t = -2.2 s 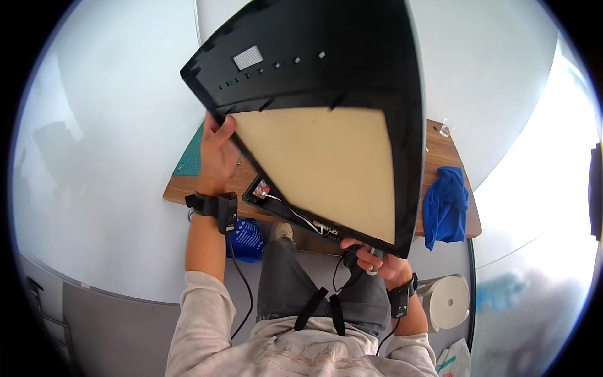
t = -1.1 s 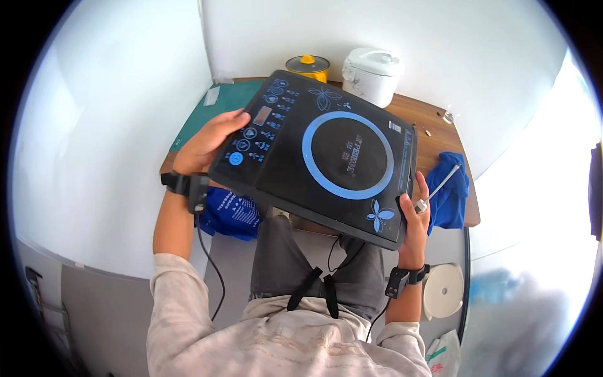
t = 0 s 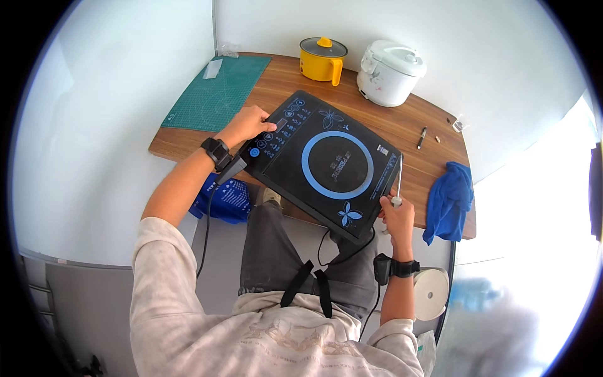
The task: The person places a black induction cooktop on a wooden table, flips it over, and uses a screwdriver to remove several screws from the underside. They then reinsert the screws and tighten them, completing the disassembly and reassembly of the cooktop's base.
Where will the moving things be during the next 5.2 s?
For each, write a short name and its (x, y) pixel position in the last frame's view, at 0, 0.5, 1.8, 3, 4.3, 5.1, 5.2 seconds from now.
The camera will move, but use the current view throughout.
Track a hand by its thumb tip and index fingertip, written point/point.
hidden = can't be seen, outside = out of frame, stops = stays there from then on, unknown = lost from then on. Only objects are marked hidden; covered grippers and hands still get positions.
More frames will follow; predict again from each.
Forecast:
black induction cooktop: (322, 162) (321, 156) (324, 158) (331, 160) (364, 125) (378, 128) (382, 128)
grey-handled screwdriver: (397, 197) (395, 191) (397, 192) (398, 186) (391, 196) (407, 192) (409, 196)
left hand: (276, 127)/(265, 127) (273, 121)/(266, 119) (267, 120)/(262, 127) (307, 209)/(322, 201) (355, 84)/(356, 75) (349, 48)/(349, 44) (350, 50)/(350, 47)
right hand: (383, 199)/(387, 191) (383, 190)/(385, 187) (385, 185)/(380, 193) (386, 181)/(383, 189) (379, 192)/(375, 179) (394, 187)/(397, 182) (396, 191)/(398, 184)

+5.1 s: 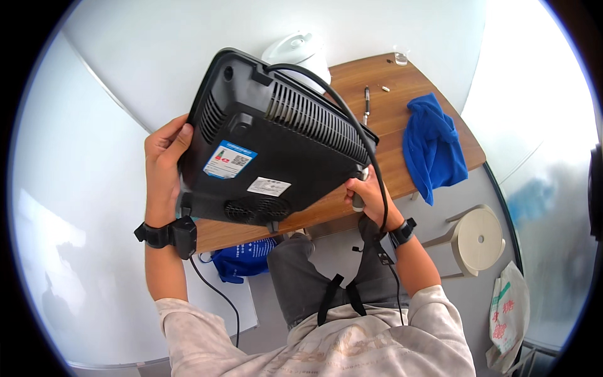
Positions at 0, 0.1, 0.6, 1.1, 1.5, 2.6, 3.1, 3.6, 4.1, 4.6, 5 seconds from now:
black induction cooktop: (273, 151) (273, 150) (281, 173) (298, 194) (301, 187) (304, 182) (294, 184) (297, 186) (296, 188) (292, 184) (290, 184)
grey-handled screwdriver: (362, 175) (364, 180) (373, 169) (358, 139) (343, 126) (332, 118) (371, 144) (377, 203) (365, 213) (370, 205) (372, 204)
left hand: (188, 125)/(196, 114) (187, 128)/(196, 117) (206, 138)/(219, 139) (236, 169)/(248, 172) (247, 169)/(245, 167) (262, 174)/(248, 168) (259, 226)/(254, 213) (278, 246)/(254, 222) (277, 246)/(255, 226) (277, 238)/(258, 223) (278, 240)/(260, 225)
right hand: (342, 182)/(347, 172) (342, 186)/(348, 174) (352, 167)/(358, 170) (338, 136)/(347, 157) (320, 122)/(336, 139) (315, 123)/(336, 131) (358, 155)/(360, 157) (365, 209)/(366, 198) (362, 214)/(360, 198) (363, 208)/(361, 187) (367, 207)/(364, 188)

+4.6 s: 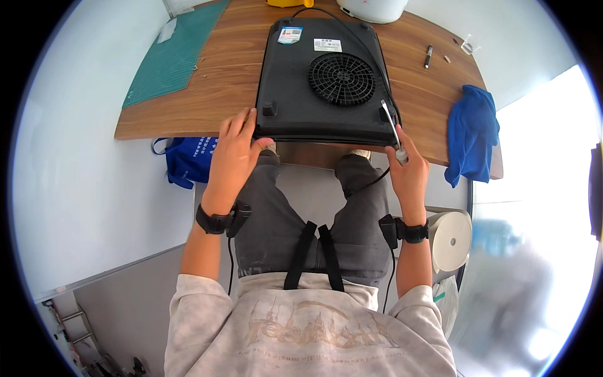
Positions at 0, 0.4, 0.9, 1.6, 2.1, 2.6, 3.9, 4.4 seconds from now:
black induction cooktop: (325, 80) (324, 79) (337, 84) (340, 84) (347, 83) (356, 86) (345, 81) (338, 84)
grey-handled screwdriver: (399, 149) (399, 150) (412, 151) (414, 144) (331, 20) (298, 22) (361, 29) (401, 185)
left hand: (271, 140)/(253, 111) (271, 142)/(254, 114) (288, 162)/(264, 116) (292, 155)/(276, 107) (296, 157)/(276, 109) (300, 163)/(278, 110) (296, 157)/(278, 114) (284, 152)/(271, 128)
right hand: (389, 149)/(399, 125) (393, 150)/(398, 128) (404, 150)/(414, 132) (395, 146)/(411, 127) (315, 31)/(320, 25) (289, 34)/(294, 28) (344, 40)/(343, 30) (381, 186)/(384, 193)

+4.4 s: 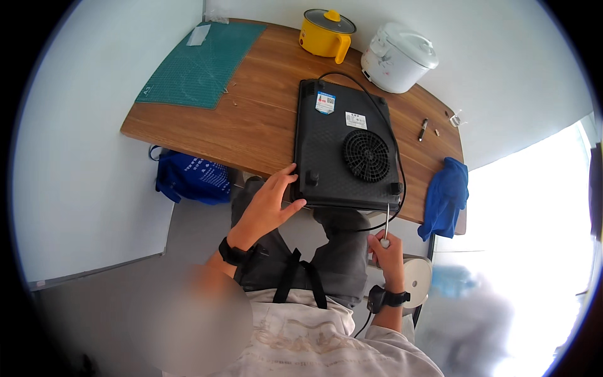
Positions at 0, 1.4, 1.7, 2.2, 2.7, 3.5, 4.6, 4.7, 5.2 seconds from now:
grey-handled screwdriver: (385, 238) (381, 238) (385, 248) (385, 251) (385, 253) (376, 259) (365, 265) stops
small metal screw: hidden hidden hidden hidden (234, 86) hidden (305, 194) stops
left hand: (303, 202)/(294, 178) (220, 93)/(221, 86) (222, 92)/(223, 88) (223, 90)/(224, 90) (227, 91)/(225, 90) (262, 126)/(255, 126) (295, 197)/(294, 191) stops
right hand: (369, 238)/(370, 243) (366, 238)/(378, 215) (370, 247)/(382, 227) (372, 250)/(382, 231) (375, 250)/(383, 233) (365, 260)/(373, 243) (353, 265)/(359, 249) stops

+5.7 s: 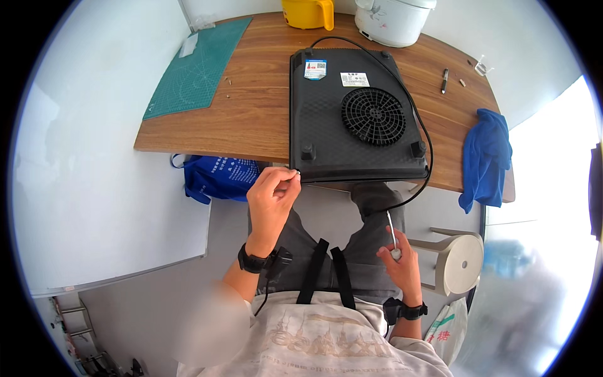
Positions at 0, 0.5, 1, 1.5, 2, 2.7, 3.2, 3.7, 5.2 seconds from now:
black induction cooktop: (355, 114) (355, 114) (355, 114) (355, 114) (356, 114) (368, 108) (371, 110) (375, 110) (375, 107)
grey-handled screwdriver: (395, 249) (395, 246) (394, 249) (393, 250) (393, 246) (410, 232) (407, 232) (400, 208) (364, 182)
small metal screw: (299, 173) (298, 173) (298, 172) (298, 172) (335, 180) (335, 180) (335, 180) (342, 180) (324, 185)
left hand: (297, 177)/(293, 174) (295, 177)/(295, 172) (293, 178)/(294, 171) (293, 179)/(295, 175) (294, 177)/(291, 163) (325, 158)/(342, 171) (342, 161)/(350, 181) (346, 159)/(352, 183) (351, 159)/(359, 181)
right hand: (382, 250)/(389, 231) (382, 248)/(388, 227) (381, 251)/(388, 231) (380, 251)/(386, 231) (386, 256)/(392, 239) (410, 253)/(418, 234) (417, 247)/(420, 232) (411, 222)/(410, 208) (388, 187)/(375, 157)

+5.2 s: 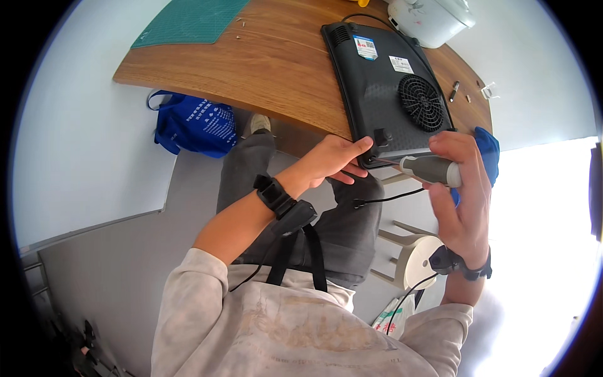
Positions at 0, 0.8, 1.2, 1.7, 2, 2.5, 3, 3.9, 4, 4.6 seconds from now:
grey-handled screwdriver: (415, 167) (415, 156) (406, 152) (408, 140) (406, 131) (415, 137) (417, 154) (432, 156) (431, 157) (426, 153)
right hand: (432, 178)/(437, 148) (435, 170)/(440, 138) (407, 142)/(432, 132) (428, 134)/(425, 108) (422, 124)/(418, 92) (420, 114)/(445, 111) (443, 155)/(446, 136) (470, 160)/(468, 152) (469, 160)/(467, 152) (465, 161)/(459, 153)

